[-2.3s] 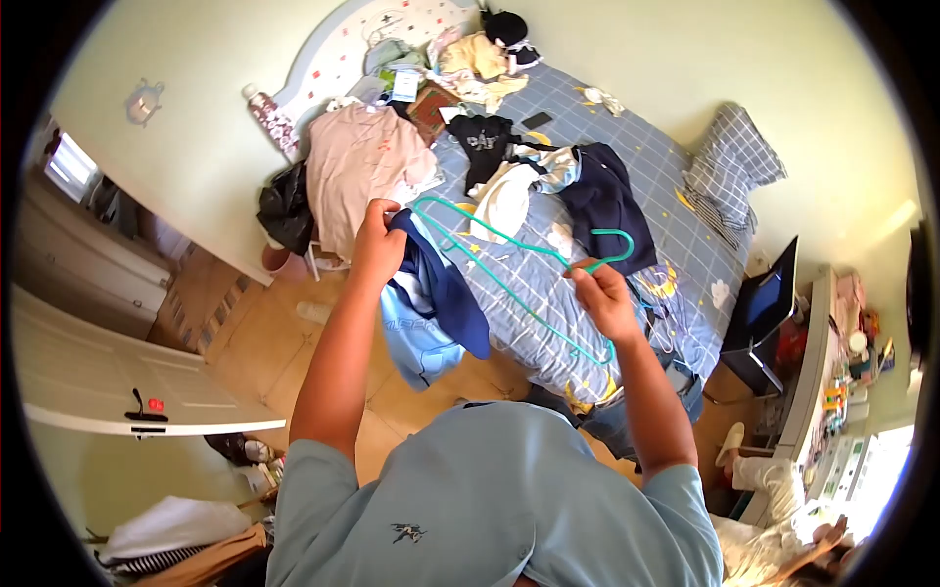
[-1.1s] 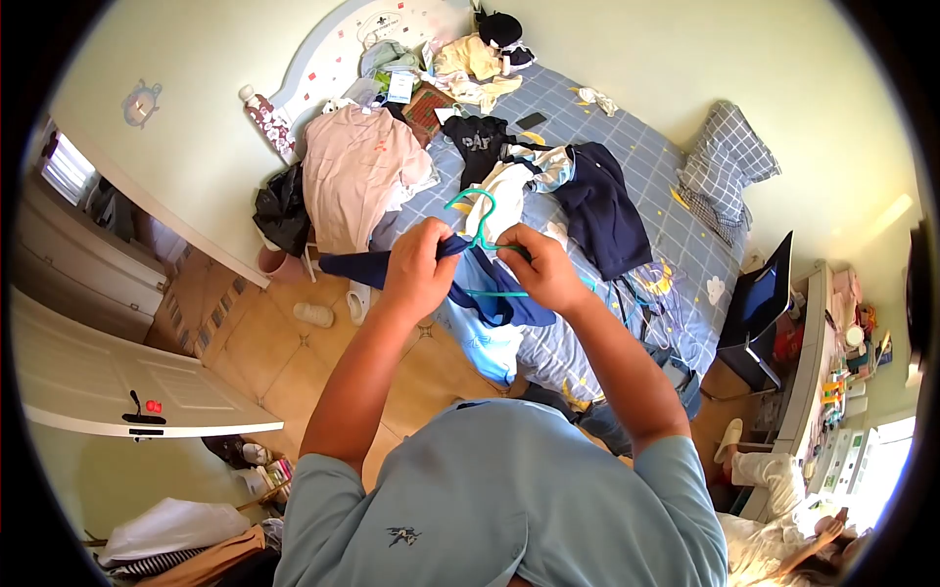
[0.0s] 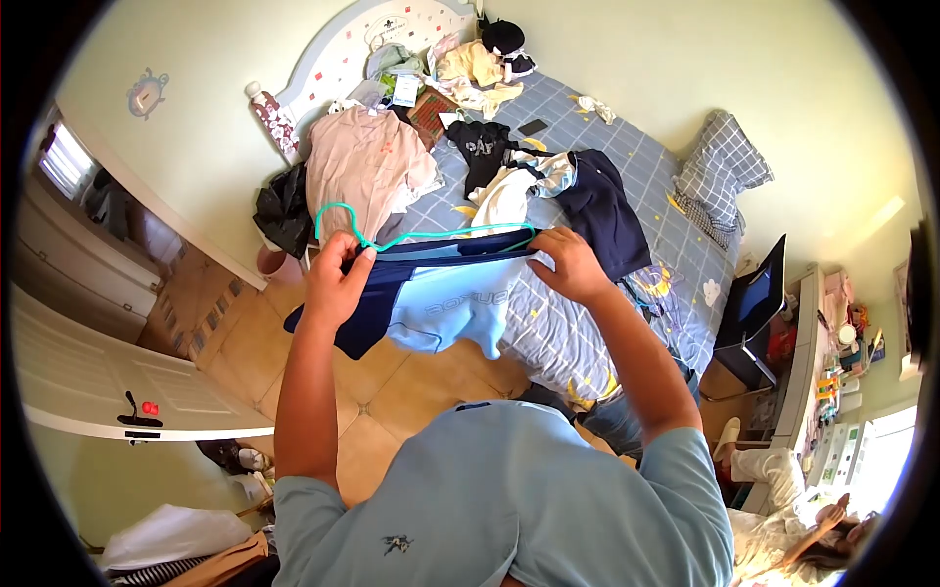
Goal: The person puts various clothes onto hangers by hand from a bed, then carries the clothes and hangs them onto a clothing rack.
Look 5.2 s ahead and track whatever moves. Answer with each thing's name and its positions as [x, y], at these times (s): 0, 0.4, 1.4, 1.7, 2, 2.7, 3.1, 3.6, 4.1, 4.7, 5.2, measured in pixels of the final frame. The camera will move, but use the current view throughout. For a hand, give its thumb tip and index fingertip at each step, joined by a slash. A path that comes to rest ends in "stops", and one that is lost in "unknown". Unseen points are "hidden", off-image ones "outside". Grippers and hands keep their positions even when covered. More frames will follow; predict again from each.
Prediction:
light blue T-shirt with navy sleeves: [429, 298] [437, 292] [414, 214] [339, 176] [304, 180] [353, 160] [355, 168] stops
teal green hanger: [385, 245] [398, 246] [415, 158] [334, 141] [294, 148] [364, 109] [374, 117] stops
white polo shirt with blue stripes: [519, 188] [519, 188] [519, 188] [519, 188] [519, 188] [519, 188] [519, 188] [519, 188] [519, 188] [511, 120] [491, 148]
left hand: [369, 250]/[357, 259] [393, 236]/[378, 234] [286, 223]/[283, 219] [279, 215]/[272, 209] [266, 220]/[256, 216] [311, 170]/[303, 168] [328, 174]/[325, 172] [350, 170]/[347, 170] [400, 202]/[399, 203] [434, 208]/[431, 209] [461, 194]/[465, 198]
right hand: [537, 264]/[535, 249] [474, 288]/[459, 274] [455, 125]/[454, 121] [372, 124]/[372, 120] [327, 130]/[327, 127] [384, 107]/[387, 109] [401, 119]/[403, 113] [409, 175]/[415, 172] [479, 235]/[488, 232] [485, 196]/[492, 196] [501, 233]/[487, 245]

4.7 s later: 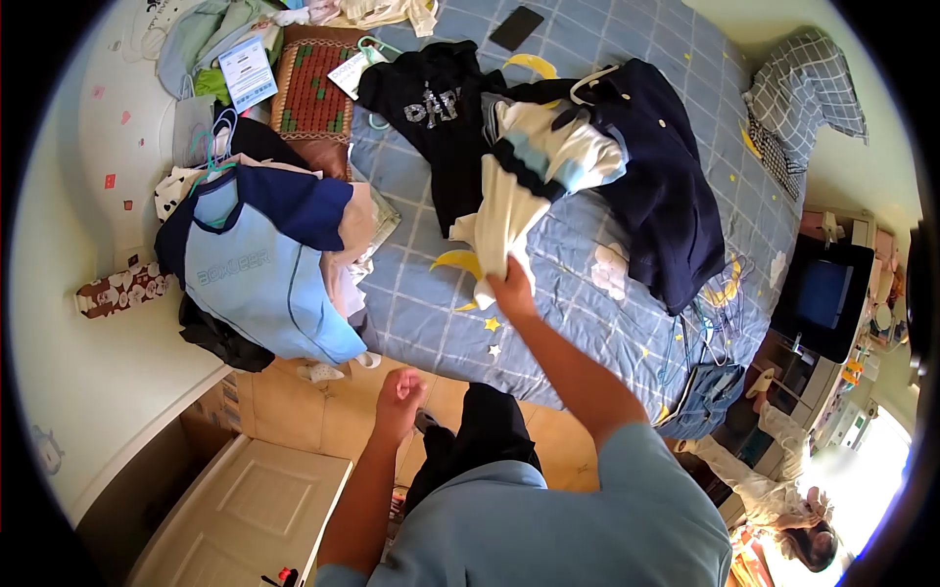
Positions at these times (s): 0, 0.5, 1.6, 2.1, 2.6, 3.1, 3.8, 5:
white polo shirt with blue stripes: [529, 179] [493, 321] [542, 549] [667, 480] [719, 416] [723, 459] [636, 571] outside
blue hanger: hidden hidden hidden [725, 416] [687, 347] [738, 388] outside outside
left hand: [422, 385]/[415, 373] [467, 398]/[473, 386] [474, 493]/[471, 487] [625, 491]/[623, 487] [647, 450]/[655, 438] [660, 480]/[665, 474] outside outside
right hand: [489, 276]/[498, 258] [530, 325]/[510, 334] [580, 578]/[576, 562] [687, 458]/[684, 440] [674, 359]/[679, 347] [712, 399]/[704, 401] [699, 571]/[696, 566] outside

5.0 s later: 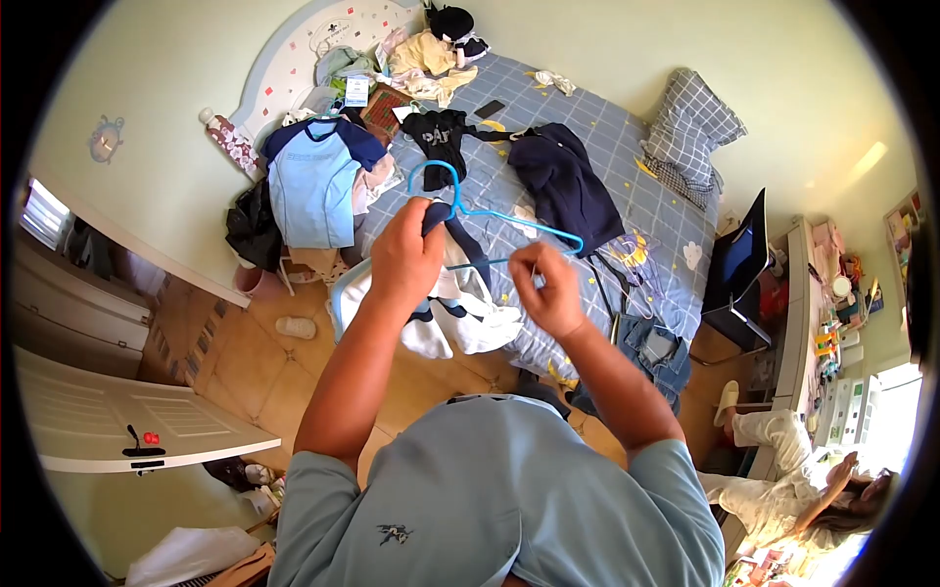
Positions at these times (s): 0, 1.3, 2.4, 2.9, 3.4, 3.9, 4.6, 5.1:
white polo shirt with blue stripes: [441, 298] [447, 292] [444, 247] [368, 233] [283, 242] [288, 191] [319, 181] [319, 179]
blue hanger: [470, 232] [410, 246] [443, 178] [326, 176] [225, 183] [275, 120] [327, 116] [328, 115]
left hand: [438, 223]/[432, 211] [375, 249]/[368, 237] [352, 218]/[349, 216] [259, 225]/[255, 221] [212, 252]/[209, 248] [223, 190]/[220, 192] [281, 185]/[279, 185] [304, 203]/[307, 198]
right hand: [510, 275]/[515, 264] [499, 250]/[502, 228] [489, 162]/[487, 145] [369, 145]/[370, 138] [254, 158]/[258, 151] [293, 107]/[297, 108] [344, 124]/[348, 111] [368, 191]/[374, 190]

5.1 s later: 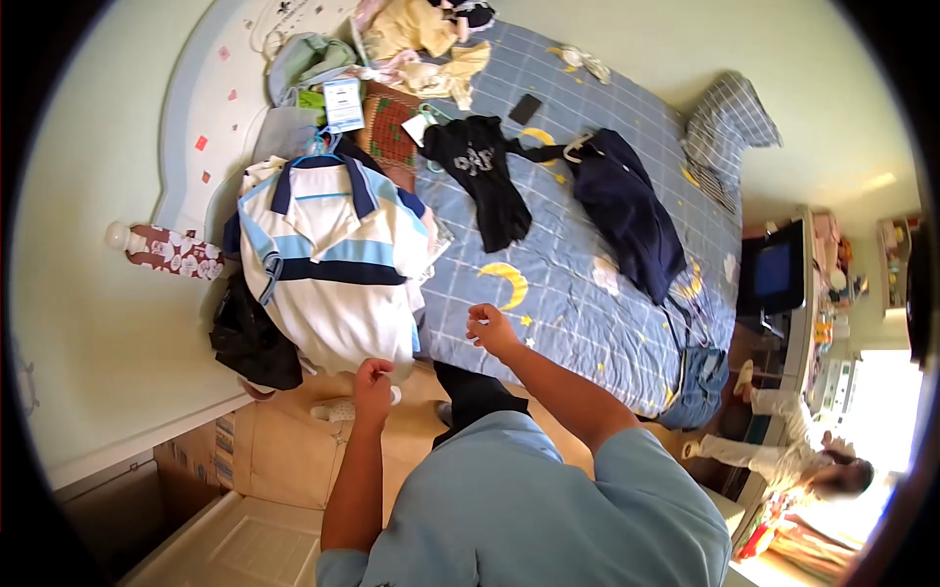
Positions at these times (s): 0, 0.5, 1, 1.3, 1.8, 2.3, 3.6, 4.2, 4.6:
black PARIS top: [479, 169] [479, 169] [477, 169] [493, 230] [496, 239] [496, 239] [551, 298] [615, 432] [631, 486]
pale green hanger: [429, 117] [429, 117] [429, 117] [429, 117] [429, 117] [460, 146] [587, 225] [729, 377] [763, 396]
left hand: [387, 377]/[389, 368] [479, 365]/[473, 362] [489, 343]/[483, 343] [502, 315]/[482, 313] [491, 309]/[474, 308] [489, 264]/[471, 259] [538, 274]/[539, 267] [575, 404]/[576, 395] [646, 465]/[641, 452]
right hand: [469, 322]/[469, 312] [529, 312]/[534, 305] [509, 235]/[516, 234] [510, 339]/[512, 335] [493, 204]/[493, 181] [482, 177]/[481, 160] [586, 272]/[587, 287] [697, 440]/[681, 452] [750, 417]/[742, 408]

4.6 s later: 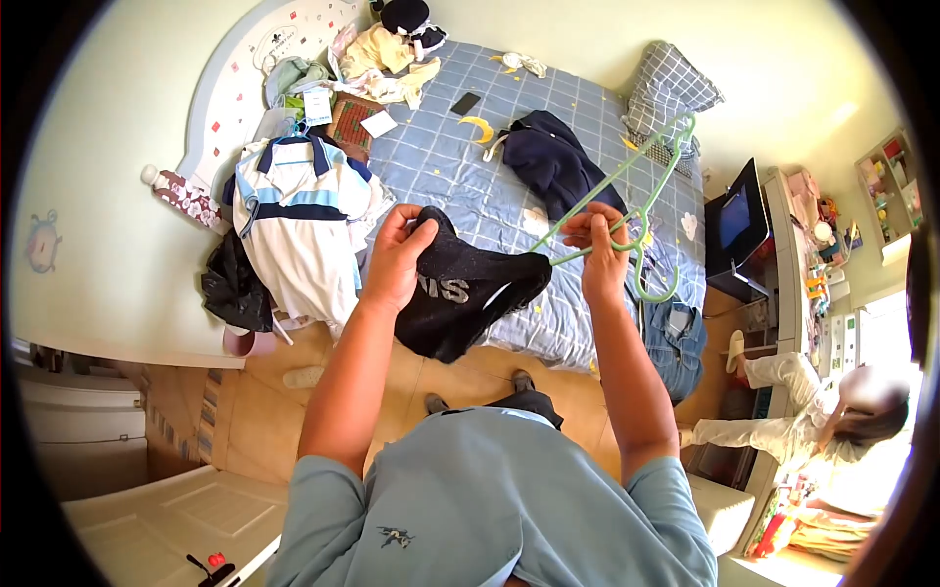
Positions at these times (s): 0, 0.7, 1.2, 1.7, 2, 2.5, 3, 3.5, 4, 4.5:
black PARIS top: [455, 291] [516, 272] [539, 390] [566, 439] [565, 432] [565, 442] [531, 424] [471, 452] [496, 447] [559, 452]
pale green hanger: [629, 205] [643, 199] [516, 288] [539, 326] [543, 334] [596, 296] [579, 335] [575, 415] [570, 428] [546, 395]
left hand: [432, 226]/[427, 216] [411, 249]/[410, 238] [548, 381]/[535, 337] [516, 425]/[497, 402] [536, 413]/[535, 397] [518, 439]/[499, 434] [435, 421]/[426, 411] [445, 401]/[428, 398] [443, 410]/[428, 409] [538, 435]/[537, 436]
right hand: [603, 214]/[590, 210] [641, 215]/[633, 221] [547, 343]/[543, 340] [581, 407]/[577, 408] [601, 416]/[593, 413] [623, 377]/[626, 390] [608, 381]/[615, 387] [621, 434]/[606, 438] [608, 447]/[593, 446] [596, 410]/[586, 402]

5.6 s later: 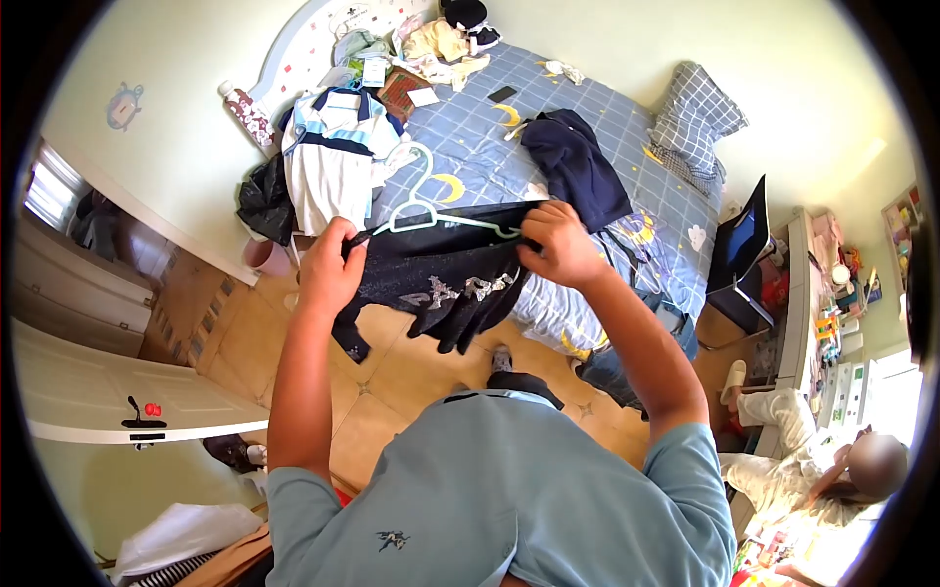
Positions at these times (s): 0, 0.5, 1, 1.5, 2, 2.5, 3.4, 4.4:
black PARIS top: [438, 279] [445, 265] [469, 221] [456, 186] [348, 185] [283, 185] [330, 135] [336, 139]
pale green hanger: [429, 223] [436, 214] [484, 158] [452, 144] [335, 143] [261, 137] [341, 92] [348, 94]
left hand: [362, 242]/[349, 237] [381, 225]/[371, 223] [361, 212]/[355, 207] [382, 153]/[372, 155] [281, 163]/[274, 165] [250, 209]/[243, 202] [296, 132]/[290, 131] [376, 185]/[380, 182]
right hand: [527, 249]/[534, 242] [517, 219]/[518, 204] [559, 156]/[561, 150] [526, 140]/[525, 133] [389, 131]/[391, 123] [300, 118]/[305, 114] [363, 92]/[367, 95] [436, 192]/[441, 193]

